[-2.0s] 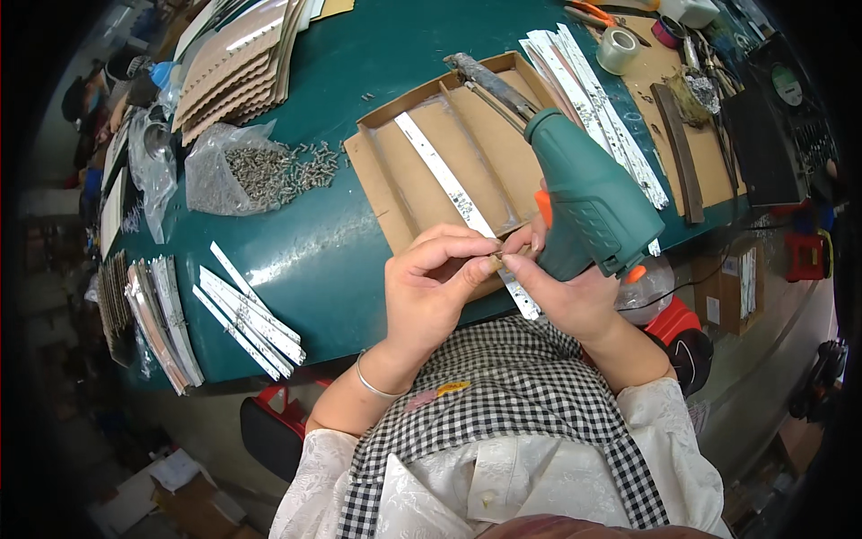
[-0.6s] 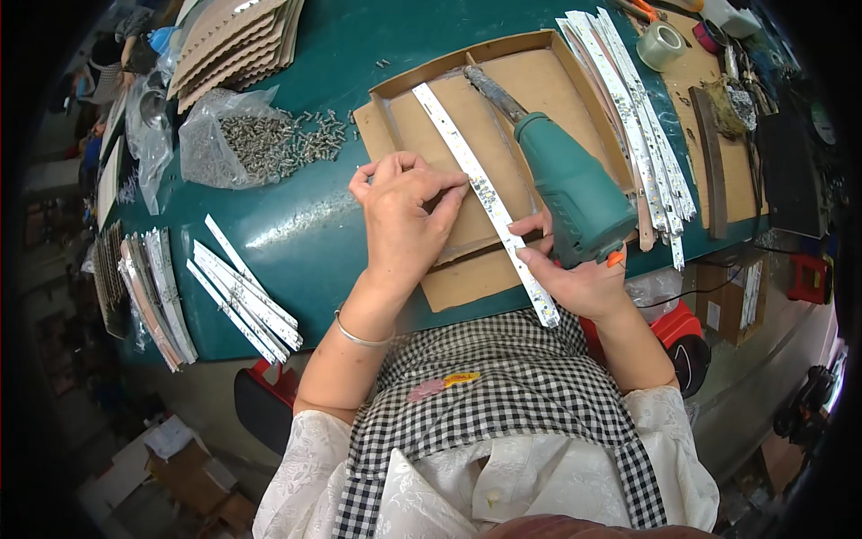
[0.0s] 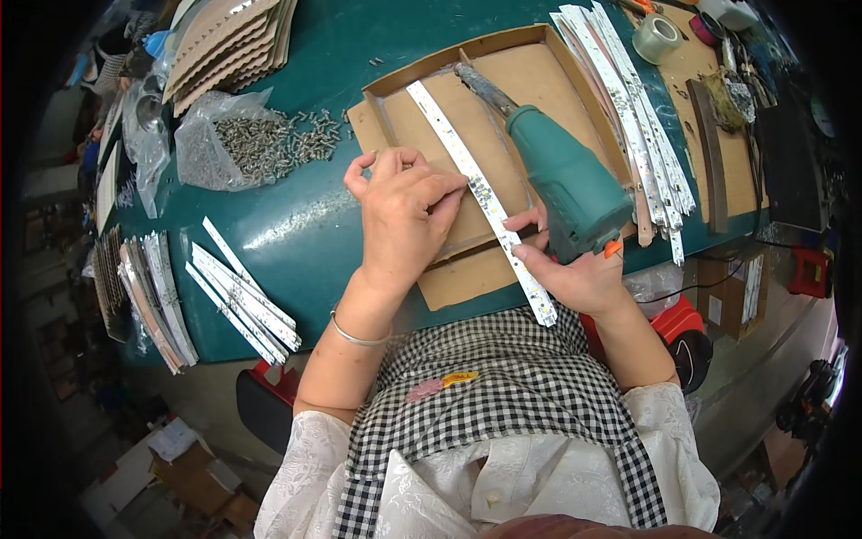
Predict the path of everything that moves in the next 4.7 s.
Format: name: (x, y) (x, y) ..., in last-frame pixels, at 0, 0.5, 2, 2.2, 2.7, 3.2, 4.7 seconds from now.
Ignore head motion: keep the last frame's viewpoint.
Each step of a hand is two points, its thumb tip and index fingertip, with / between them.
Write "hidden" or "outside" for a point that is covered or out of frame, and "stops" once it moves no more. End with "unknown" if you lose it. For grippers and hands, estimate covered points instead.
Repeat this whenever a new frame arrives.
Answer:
green soldering gun: (560, 164) (640, 226) (657, 210) (693, 209) (770, 224) (733, 154) (734, 119)
white LED circuit strip: (486, 197) (488, 198) (488, 198) (488, 198) (488, 198) (488, 192) (231, 310)
left hand: (453, 191)/(459, 181) (459, 191)/(460, 184) (462, 191)/(461, 186) (459, 191)/(461, 182) (450, 190)/(451, 179) (523, 295)/(544, 269) (286, 342)/(290, 323)
right hand: (519, 250)/(526, 202) (613, 303)/(625, 231) (624, 289)/(635, 223) (653, 298)/(661, 217) (695, 244)/(736, 214) (688, 186)/(712, 181) (691, 161)/(716, 137)

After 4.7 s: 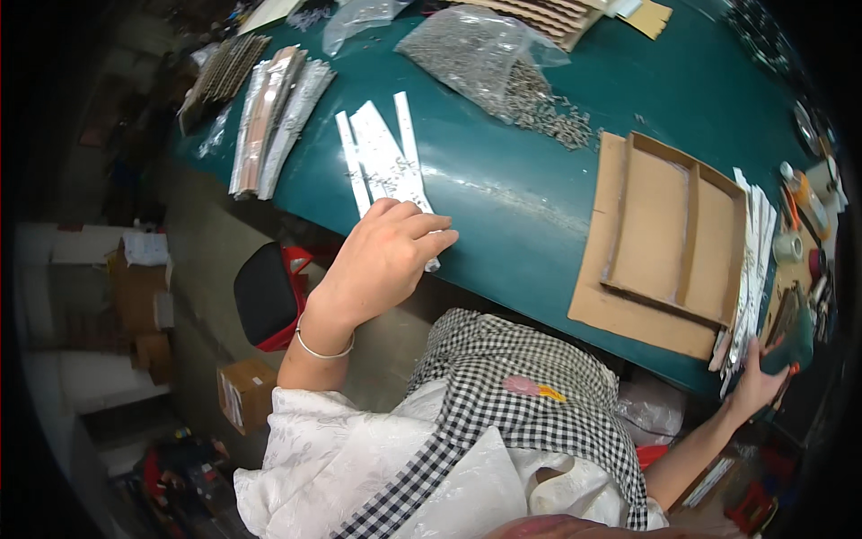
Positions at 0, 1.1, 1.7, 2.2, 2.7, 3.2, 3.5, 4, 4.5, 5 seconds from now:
green soldering gun: (797, 330) (713, 352) (737, 322) (718, 334) (723, 316) (707, 294) (707, 292) (709, 290) (719, 344) (718, 340)
small capacitor: hidden hidden (651, 320) (655, 323) (656, 319) (650, 245) stops
left hand: (424, 250)/(447, 238) (589, 146)/(584, 136) (647, 328)/(649, 311) (651, 324)/(649, 318) (644, 322)/(650, 314) (640, 244)/(647, 237) stops
right hand: (756, 340)/(779, 335) (647, 368)/(682, 348) (657, 342)/(705, 308) (654, 334)/(678, 337) (656, 322)/(674, 321) (661, 325)/(685, 297) (662, 322)/(682, 295) (663, 322)/(686, 295) (677, 389)/(707, 349) (681, 382)/(703, 348)

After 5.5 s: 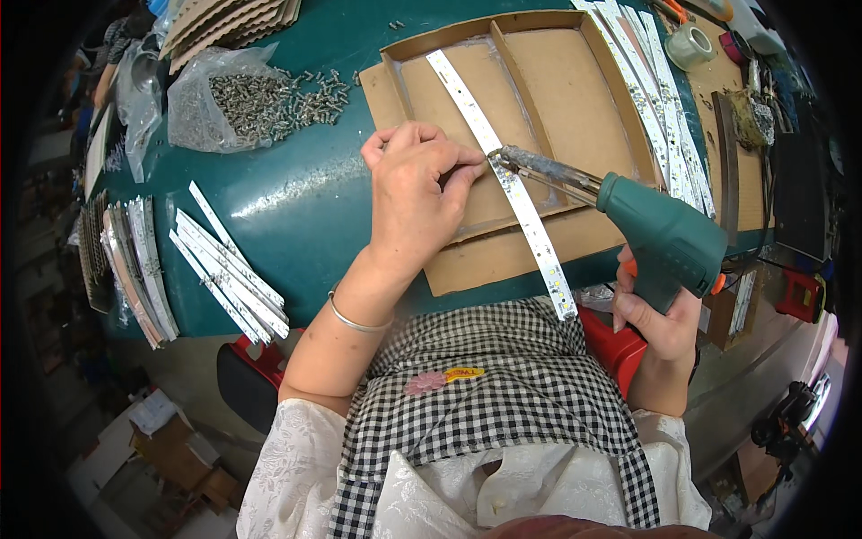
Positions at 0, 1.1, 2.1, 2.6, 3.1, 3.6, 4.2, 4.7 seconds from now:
green soldering gun: (649, 220) (780, 222) (793, 193) (700, 199) (682, 205) (679, 209) (654, 170) (650, 137)
white LED circuit strip: (509, 179) (509, 179) (214, 272) (212, 263) hidden hidden hidden hidden
white LED circuit strip: hidden hidden (684, 89) (534, 176) (512, 175) stops
small capacitor: hidden hidden hidden hidden hidden hidden (534, 243) (531, 219)
left hand: (474, 168)/(474, 157) (470, 187)/(479, 172) (272, 317)/(278, 295) (260, 322)/(275, 302) (311, 171)/(311, 159) (336, 115)/(328, 106) (527, 265)/(522, 208) (518, 230)/(522, 203)
right hand: (618, 298)/(636, 238) (709, 231)/(744, 219) (727, 207)/(762, 175) (618, 274)/(665, 209) (596, 259)/(646, 203) (597, 263)/(633, 220) (553, 256)/(602, 169) (544, 225)/(589, 143)

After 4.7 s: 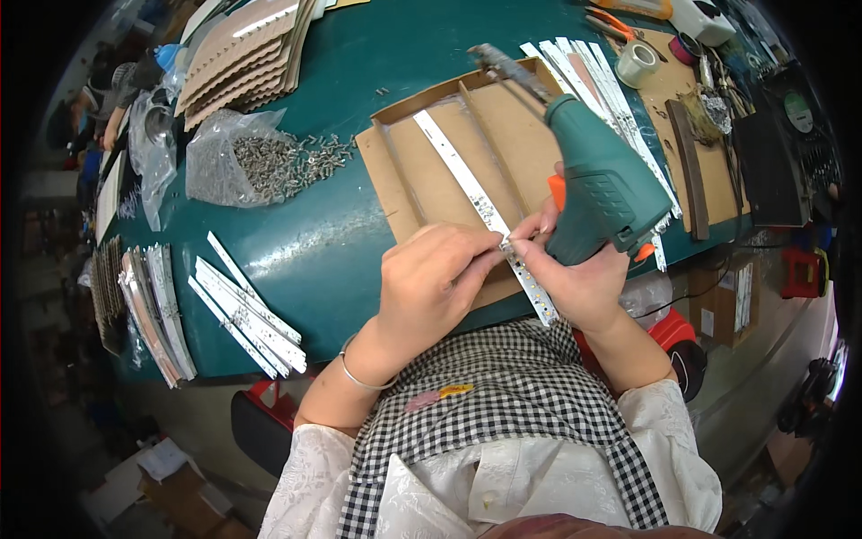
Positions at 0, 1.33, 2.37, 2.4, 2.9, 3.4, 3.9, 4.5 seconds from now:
green soldering gun: (595, 159) (554, 190) (610, 196) (616, 200) (618, 231) (618, 230) (614, 240) (659, 212)
small capacitor: (504, 245) (469, 197) stops
left hand: (495, 256)/(493, 232) (462, 206)/(464, 197) stops
right hand: (517, 250)/(544, 175) (529, 256)/(531, 218) (556, 270)/(565, 225) (570, 276)/(579, 225) (600, 305)/(607, 250) (601, 303)/(607, 251) (593, 306)/(600, 266) (630, 284)/(634, 222)

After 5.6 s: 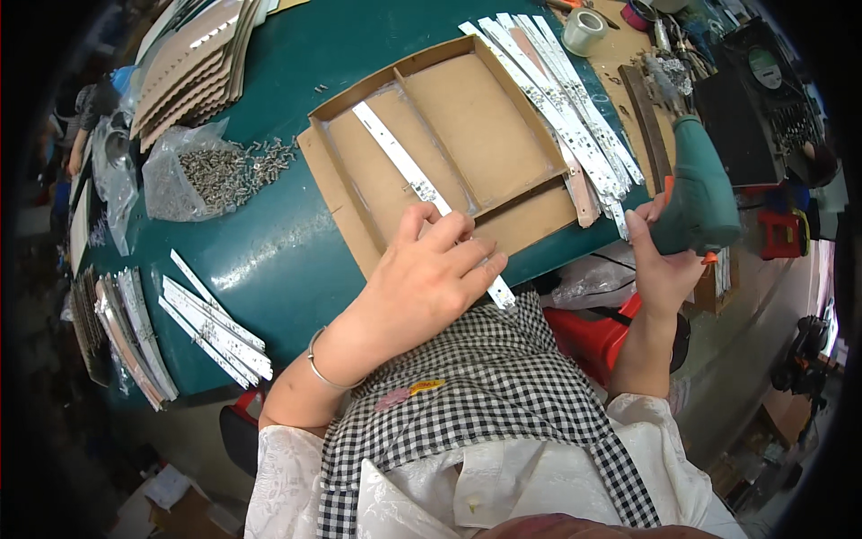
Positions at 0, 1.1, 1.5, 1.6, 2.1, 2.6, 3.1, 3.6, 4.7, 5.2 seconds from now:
green soldering gun: (700, 172) (649, 108) (702, 171) (659, 177) (607, 216) (589, 176) (581, 178) (590, 172) (558, 157) (542, 154)
white LED circuit strip: (431, 198) (207, 329) hidden hidden hidden hidden hidden hidden hidden hidden
white LED circuit strip: hidden hidden (489, 143) (464, 179) (438, 192) stops
small capacitor: hidden hidden hidden hidden hidden hidden hidden hidden (478, 229) (446, 211)
left hand: (472, 285)/(499, 260) (239, 364)/(249, 343) (263, 317)/(259, 303) (283, 275)/(279, 264) (397, 224)/(395, 214) (393, 208)/(397, 204) (371, 209)/(370, 197) (375, 196)/(374, 195) (470, 244)/(466, 231) (427, 218)/(432, 211)
right hand: (627, 216)/(664, 186) (628, 165)/(643, 134) (619, 238)/(653, 175) (588, 254)/(623, 186) (539, 273)/(566, 215) (527, 248)/(555, 182) (526, 245)/(545, 219) (533, 240)/(551, 212) (486, 228)/(491, 208) (485, 226)/(494, 200)

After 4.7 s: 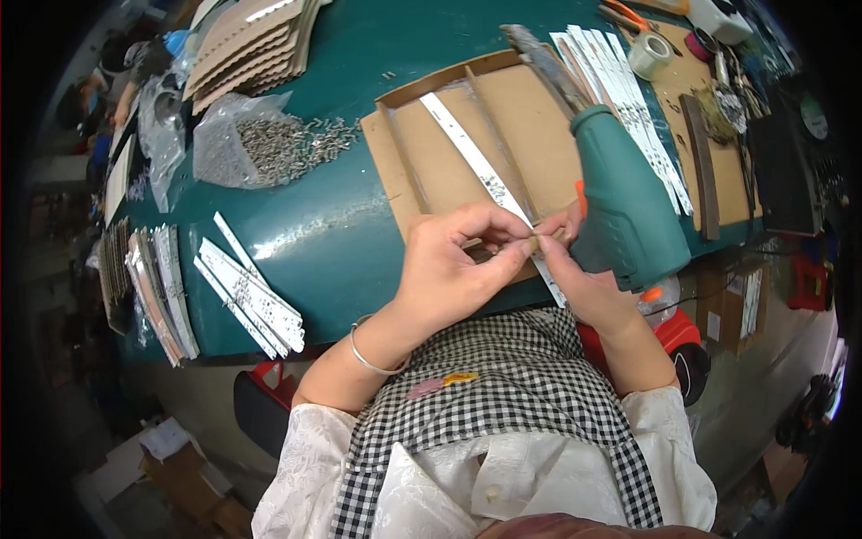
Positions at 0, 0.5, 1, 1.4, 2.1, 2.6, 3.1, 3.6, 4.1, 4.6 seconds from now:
green soldering gun: (620, 178) (603, 173) (588, 180) (579, 176) (565, 174) (564, 176) (633, 189) (629, 221) (631, 219) (655, 221)
small capacitor: (535, 236) (506, 214) (477, 181) stops
left hand: (525, 250)/(523, 237) (486, 218)/(492, 212) (467, 187)/(469, 180) stops
right hand: (542, 236)/(550, 218) (540, 234)/(553, 210) (546, 245)/(557, 228) (539, 248)/(555, 196) (539, 248)/(552, 191) (537, 249)/(552, 188) (585, 276)/(601, 206) (608, 295)/(618, 238) (608, 293)/(618, 242) (626, 288)/(638, 230)

